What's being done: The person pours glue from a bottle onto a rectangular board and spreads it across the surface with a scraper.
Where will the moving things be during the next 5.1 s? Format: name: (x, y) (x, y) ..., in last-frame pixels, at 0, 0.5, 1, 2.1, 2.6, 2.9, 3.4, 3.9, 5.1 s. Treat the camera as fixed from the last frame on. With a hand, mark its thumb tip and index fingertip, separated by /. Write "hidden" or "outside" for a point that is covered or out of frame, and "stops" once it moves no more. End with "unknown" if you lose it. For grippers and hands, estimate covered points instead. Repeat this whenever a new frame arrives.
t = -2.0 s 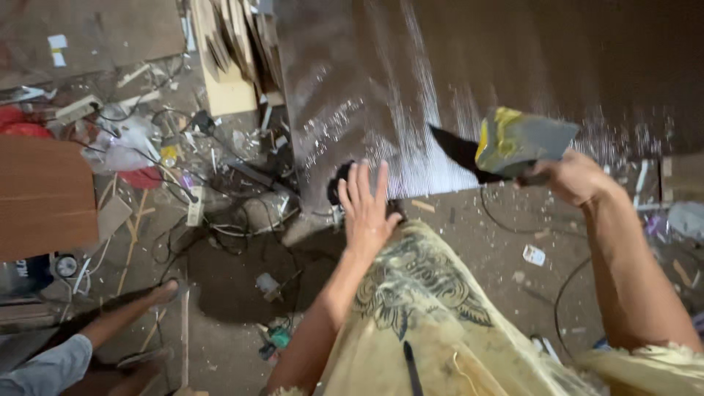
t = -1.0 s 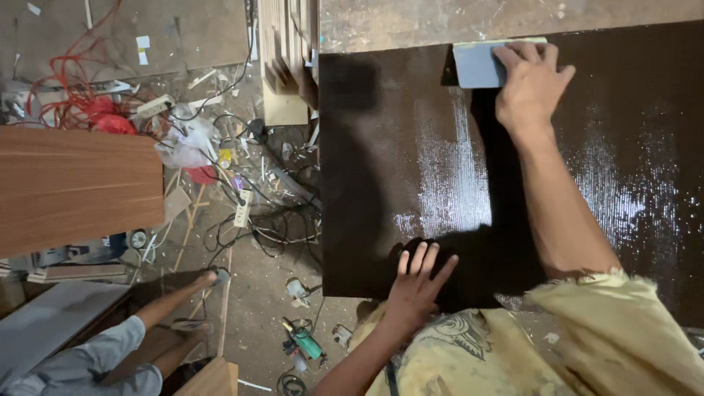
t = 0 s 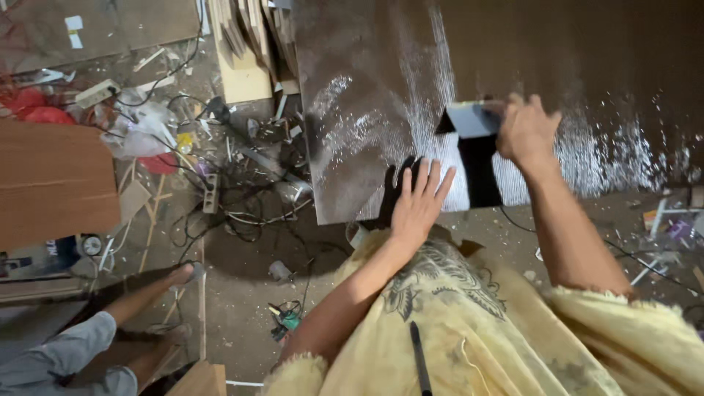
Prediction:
grey flat glue scraper: (480, 118) (487, 221) (633, 254) outside outside (683, 182) (592, 133) (570, 118) (554, 139)
left hand: (436, 190)/(455, 169) (419, 247)/(415, 240) (374, 176)/(337, 150) unknown
right hand: (509, 114)/(507, 109) (513, 233)/(496, 213) (600, 278)/(584, 282) outside outside (655, 203)/(661, 233) (565, 161)/(582, 185) (554, 141)/(535, 167) (547, 154)/(524, 170)

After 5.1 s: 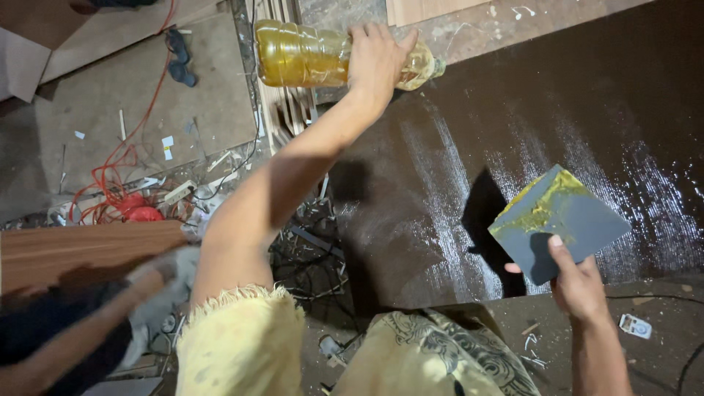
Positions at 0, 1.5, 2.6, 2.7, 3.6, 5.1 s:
grey flat glue scraper: (558, 223) (384, 129) (418, 98) (419, 92) (430, 84) (514, 261)
plastic bottle of yellow glue: (343, 58) (287, 102) (336, 10) (336, 12) (336, 31) (336, 31)
left hand: (384, 57)/(413, 25) (295, 117)/(252, 59) outside outside (445, 299)/(462, 254) (371, 305)/(338, 275)
right hand: (552, 239)/(535, 253) (421, 148)/(377, 116) (441, 112)/(415, 82) (442, 108)/(416, 81) (453, 94)/(429, 78) (521, 290)/(519, 269)

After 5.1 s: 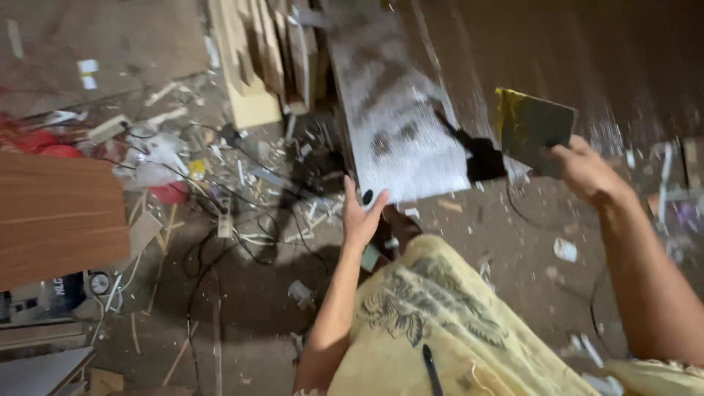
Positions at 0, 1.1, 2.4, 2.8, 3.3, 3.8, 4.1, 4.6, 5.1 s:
grey flat glue scraper: (535, 132) outside (477, 230) (503, 125) (413, 32) outside (391, 53) outside (423, 19)
left hand: (387, 195)/(345, 175) (413, 203)/(420, 133) (348, 134)/(339, 129) (366, 123)/(352, 120) (394, 152)/(359, 118) (409, 209)/(415, 153) (401, 200)/(405, 147) (408, 207)/(403, 145) (400, 210)/(401, 147)
right hand: (543, 154)/(535, 143) outside (512, 239)/(491, 227) (522, 151)/(498, 122) (436, 56)/(408, 22) (385, 19)/outside (400, 76)/(386, 40) (424, 8)/outside (442, 22)/(424, 19)

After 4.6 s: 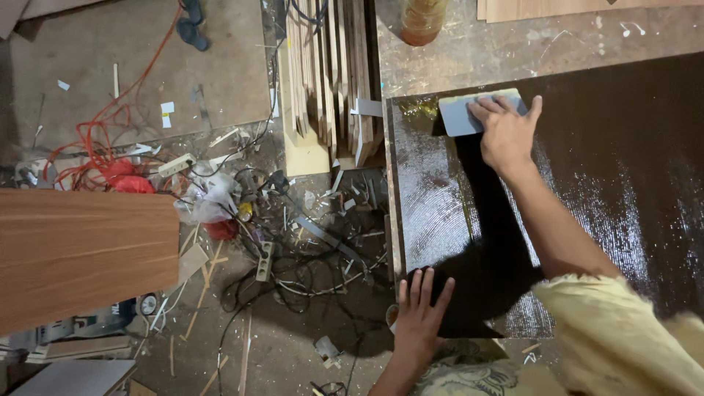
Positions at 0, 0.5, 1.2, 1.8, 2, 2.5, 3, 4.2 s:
grey flat glue scraper: (477, 112) (489, 135) (513, 376) (480, 215) (446, 142) (437, 113) (438, 113) (449, 382)
left hand: (449, 339)/(452, 281) (441, 336)/(449, 282) (426, 334)/(444, 297) (432, 347)/(400, 289) (434, 346)/(407, 289) (430, 346)/(414, 285) (433, 347)/(412, 283) (368, 387)/(340, 333)
right hand: (491, 128)/(475, 102) (509, 144)/(490, 134) (541, 381)/(517, 364) (505, 242)/(479, 203) (464, 165)/(443, 130) (455, 134)/(431, 106) (441, 123)/(440, 115) outside/(473, 386)

